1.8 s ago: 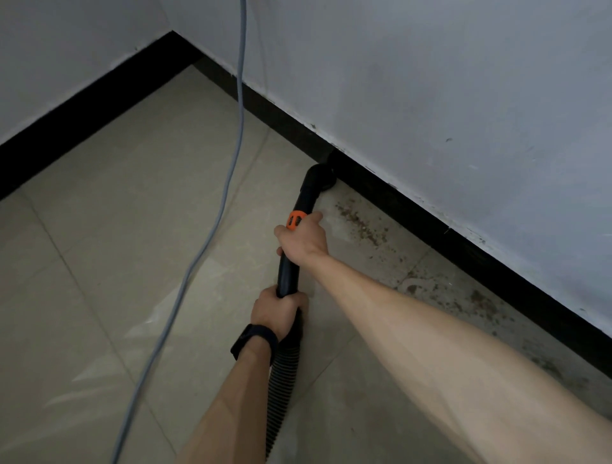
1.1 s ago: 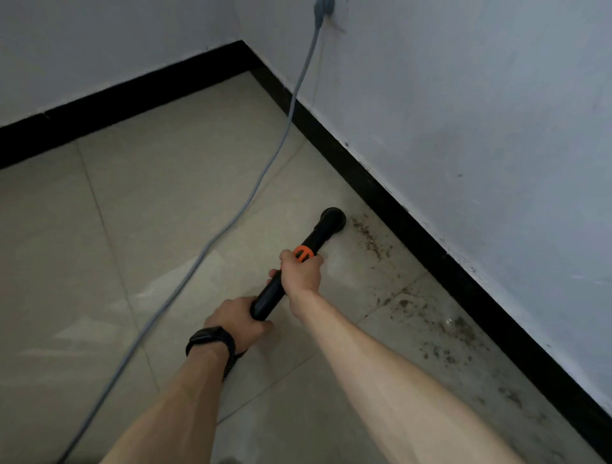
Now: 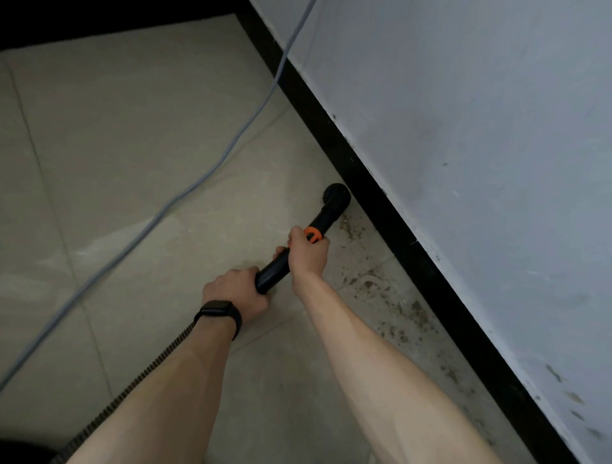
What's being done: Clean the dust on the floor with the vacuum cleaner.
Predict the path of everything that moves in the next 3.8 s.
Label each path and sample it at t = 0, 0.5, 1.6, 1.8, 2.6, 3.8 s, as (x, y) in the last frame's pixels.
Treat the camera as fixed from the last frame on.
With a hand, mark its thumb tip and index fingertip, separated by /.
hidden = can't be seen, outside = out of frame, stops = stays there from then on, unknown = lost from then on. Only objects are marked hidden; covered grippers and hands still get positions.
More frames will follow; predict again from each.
black vacuum wand with orange collar, brush nozzle and hose: (313, 233) (316, 221) (319, 230) (321, 238) (271, 251) (307, 252)
left hand: (266, 290)/(259, 283) (277, 283)/(274, 278) (282, 311)/(277, 303) (278, 314)/(274, 305) (217, 311)/(210, 308) (250, 303)/(247, 297)
right hand: (291, 233)/(303, 233) (300, 222)/(312, 224) (303, 230)/(320, 234) (306, 237)/(322, 240) (255, 246)/(272, 249) (290, 246)/(302, 249)

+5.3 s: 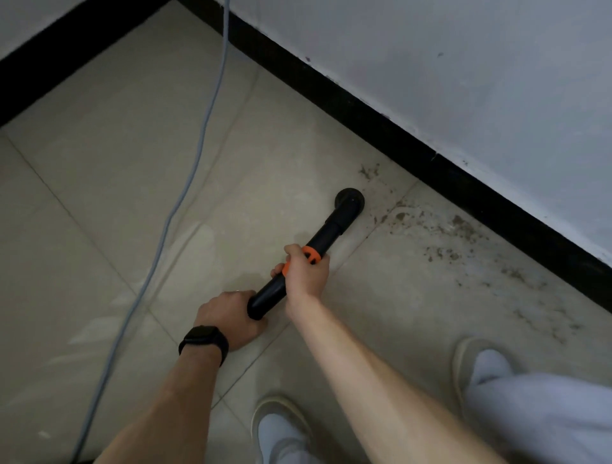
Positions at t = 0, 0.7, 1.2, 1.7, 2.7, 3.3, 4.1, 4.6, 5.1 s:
black vacuum wand with orange collar, brush nozzle and hose: (311, 255) (322, 287) (322, 264) (335, 238) (361, 220) (341, 231) (312, 288) (342, 264) (359, 244)
left hand: (264, 319)/(257, 312) (271, 345)/(261, 333) (274, 327)/(263, 321) (287, 299)/(280, 291) (309, 270)/(306, 256) (293, 288)/(289, 277) (258, 338)/(258, 331) (289, 316)/(289, 308) (307, 296)/(306, 290)
right hand: (285, 251)/(299, 252) (299, 283)/(312, 283) (297, 263)/(309, 260) (308, 239)/(318, 233) (335, 220)/(343, 216) (316, 231)/(327, 226) (286, 282)/(295, 281) (316, 263)/(324, 261) (333, 242)/(341, 238)

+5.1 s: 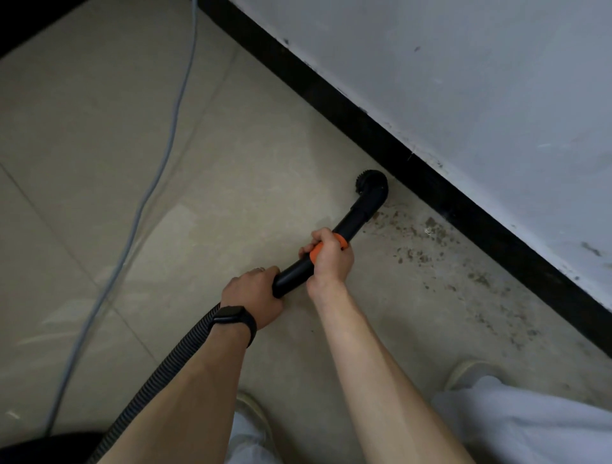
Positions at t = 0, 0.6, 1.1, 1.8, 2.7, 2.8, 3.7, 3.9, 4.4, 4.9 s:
black vacuum wand with orange collar, brush nozzle and hose: (337, 242) (302, 184) (211, 184) (337, 188) (315, 328) (313, 334) (348, 296) (358, 289) (374, 274) (377, 263)
left hand: (280, 291)/(279, 284) (287, 281)/(279, 263) (254, 301)/(216, 291) (355, 336)/(341, 313) (267, 424)/(273, 409) (266, 425)/(272, 411) (316, 353)/(305, 347) (326, 344)/(315, 339) (345, 327)/(332, 321) (356, 322)/(343, 320)
right hand: (310, 238)/(319, 235) (280, 189)/(288, 188) (198, 212)/(204, 205) (318, 214)/(322, 207) (302, 305)/(309, 306) (302, 313)/(309, 313) (340, 280)/(343, 280) (350, 273)/(354, 274) (365, 257)/(369, 258) (365, 239)/(369, 240)

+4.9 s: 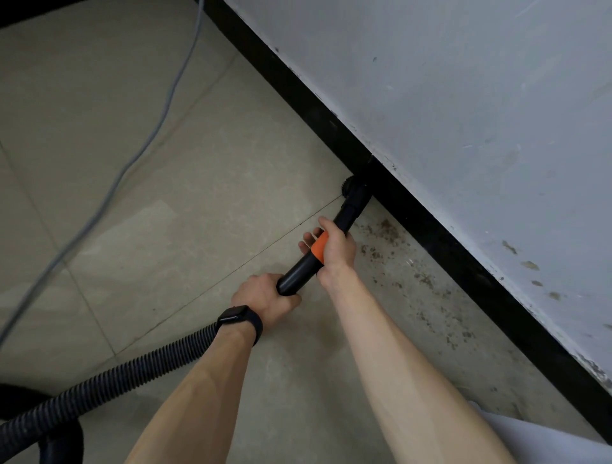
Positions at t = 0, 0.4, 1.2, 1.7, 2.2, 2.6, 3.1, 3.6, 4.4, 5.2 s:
black vacuum wand with orange collar, brush nozzle and hose: (322, 245) (311, 239) (254, 312) (289, 296) (308, 285) (317, 268) (315, 239) (307, 233) (250, 287) (282, 323)
left hand: (297, 298)/(286, 297) (288, 297)/(278, 294) (206, 363)/(196, 360) (246, 343)/(235, 339) (265, 328)/(258, 321) (278, 319)/(271, 312) (293, 297)/(287, 293) (285, 295)/(278, 292) (213, 340)/(208, 337) (237, 368)/(229, 365)
right hand: (313, 221)/(318, 225) (304, 218)/(311, 222) (248, 294)/(253, 296) (286, 278)/(290, 279) (304, 266)/(308, 268) (316, 250)/(319, 253) (312, 214)/(318, 219) (304, 207)/(315, 215) (249, 265)/(260, 265) (287, 293)/(289, 300)

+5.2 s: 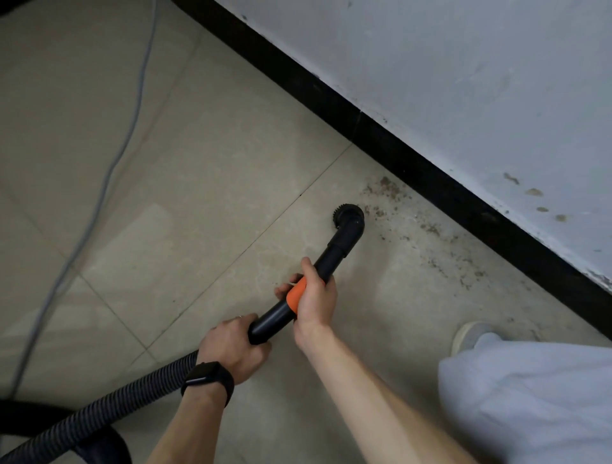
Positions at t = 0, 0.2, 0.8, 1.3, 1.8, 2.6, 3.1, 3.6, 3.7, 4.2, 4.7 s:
black vacuum wand with orange collar, brush nozzle and hose: (299, 292) (308, 284) (325, 263) (341, 241) (336, 226) (289, 312) (186, 363) (216, 398) (191, 413) (223, 369) (271, 337)
left hand: (264, 340)/(256, 338) (273, 333)/(265, 331) (293, 310)/(284, 309) (308, 290)/(300, 289) (305, 272)/(298, 271) (258, 358)/(241, 340) (145, 418)/(131, 402) (160, 445)/(151, 430) outside/(121, 454) (166, 415)/(159, 404) (219, 373)/(209, 359)
right hand: (299, 262)/(303, 269) (309, 257)/(312, 264) (324, 238)/(327, 244) (341, 217)/(340, 225) (338, 195)/(337, 204) (301, 276)/(300, 293) (195, 321)/(207, 338) (235, 354)/(240, 376) (211, 366)/(217, 392) (242, 328)/(245, 353) (287, 298)/(286, 317)

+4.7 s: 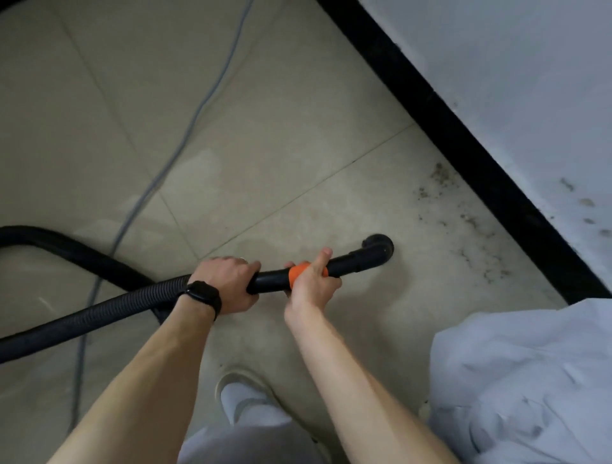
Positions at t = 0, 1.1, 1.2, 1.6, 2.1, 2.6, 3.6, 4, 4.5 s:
black vacuum wand with orange collar, brush nozzle and hose: (303, 274) (381, 222) (384, 218) (392, 208) (371, 182) (329, 257) (361, 252) (375, 244) (395, 234)
left hand: (257, 289)/(251, 277) (341, 247)/(337, 240) (344, 244)/(340, 236) (353, 235)/(349, 228) (335, 227)/(330, 224) (289, 279)/(286, 269) (321, 272)/(316, 265) (335, 266)/(330, 258) (353, 256)/(348, 249)
right hand: (324, 246)/(318, 263) (392, 194)/(384, 211) (396, 191)/(387, 208) (402, 181)/(396, 196) (363, 169)/(374, 175) (331, 241)/(340, 246) (359, 237)/(370, 238) (372, 229)/(382, 229) (392, 219)/(400, 219)

